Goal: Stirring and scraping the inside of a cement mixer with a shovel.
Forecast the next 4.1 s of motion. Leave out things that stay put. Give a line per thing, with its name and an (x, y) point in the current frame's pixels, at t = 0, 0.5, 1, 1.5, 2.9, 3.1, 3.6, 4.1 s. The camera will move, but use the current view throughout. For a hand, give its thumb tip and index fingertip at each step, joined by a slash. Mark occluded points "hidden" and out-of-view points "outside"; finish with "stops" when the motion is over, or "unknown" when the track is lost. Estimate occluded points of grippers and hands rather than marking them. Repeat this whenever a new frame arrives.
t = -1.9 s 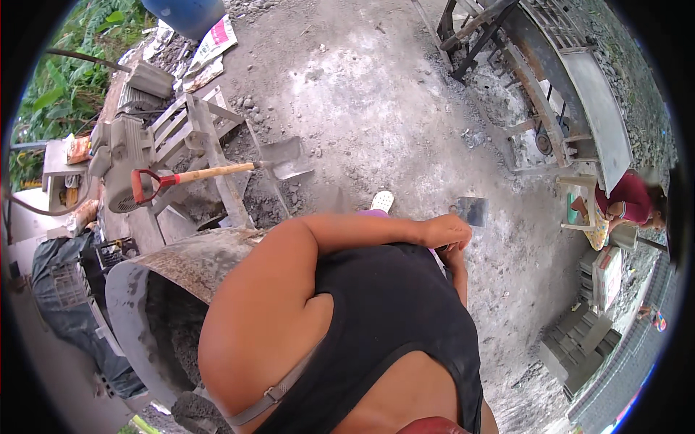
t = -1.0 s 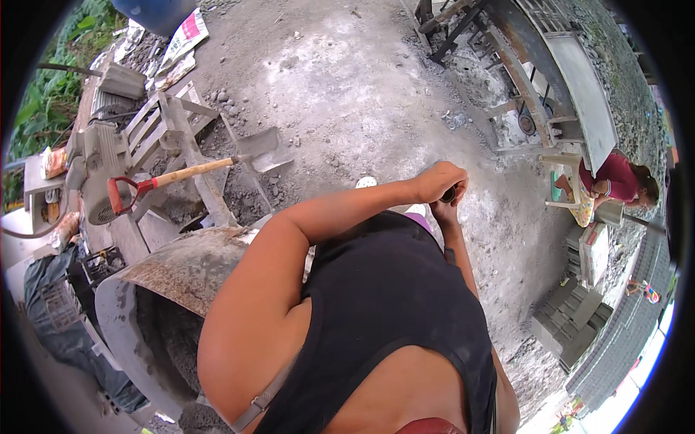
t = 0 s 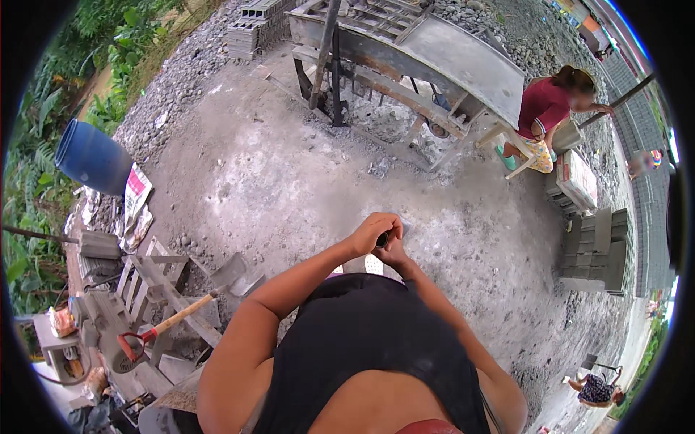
long-handled shovel with dark metal pipe handle: (382, 240) (400, 229) (396, 226) (395, 226) (408, 230) (406, 229) (403, 226) (393, 218)
left hand: (391, 222)/(396, 235) (415, 210)/(415, 224) (412, 209)/(411, 223) (412, 209)/(412, 224) (424, 211)/(425, 227) (422, 211)/(423, 226) (416, 207)/(419, 222) (398, 193)/(408, 210)
right hand: (365, 245)/(370, 225) (380, 233)/(387, 215) (377, 232)/(382, 218) (377, 234)/(382, 220) (387, 238)/(391, 222) (386, 238)/(390, 225) (385, 236)/(388, 226) (378, 234)/(376, 212)

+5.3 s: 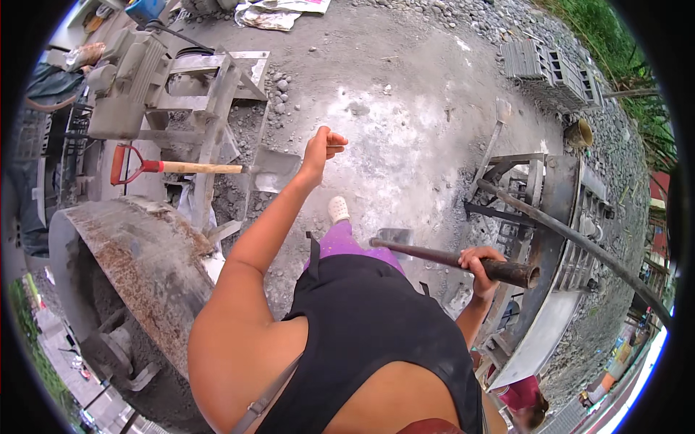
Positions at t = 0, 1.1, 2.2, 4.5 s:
long-handled shovel with dark metal pipe handle: (437, 256) (410, 34) outside outside
left hand: (330, 129)/(347, 141) (359, 52)/(365, 61) outside outside
right hand: (469, 258)/(470, 259) (417, 15)/(424, 15) unknown

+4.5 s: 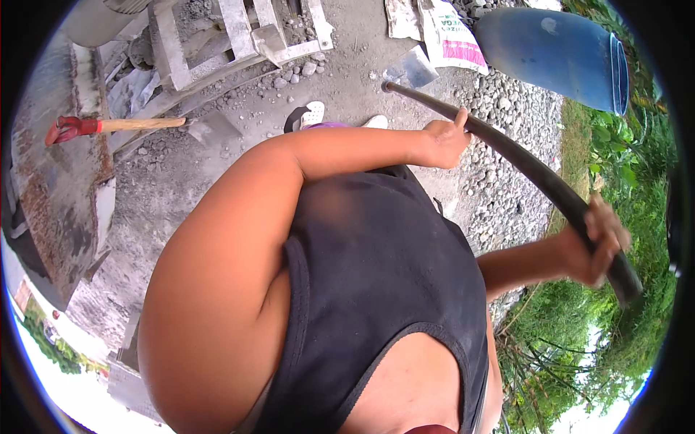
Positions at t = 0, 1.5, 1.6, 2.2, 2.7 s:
long-handled shovel with dark metal pipe handle: (502, 144) (447, 127) (447, 128) (416, 147) (496, 283)
left hand: (458, 161)/(466, 140) (405, 148)/(407, 141) (407, 148)/(408, 142) (418, 131)/(406, 138) (506, 276)/(491, 274)
right hand: (599, 231)/(596, 230) (484, 138)/(488, 147) (482, 141)/(487, 149) (401, 177)/(404, 181) (509, 378)/(510, 358)

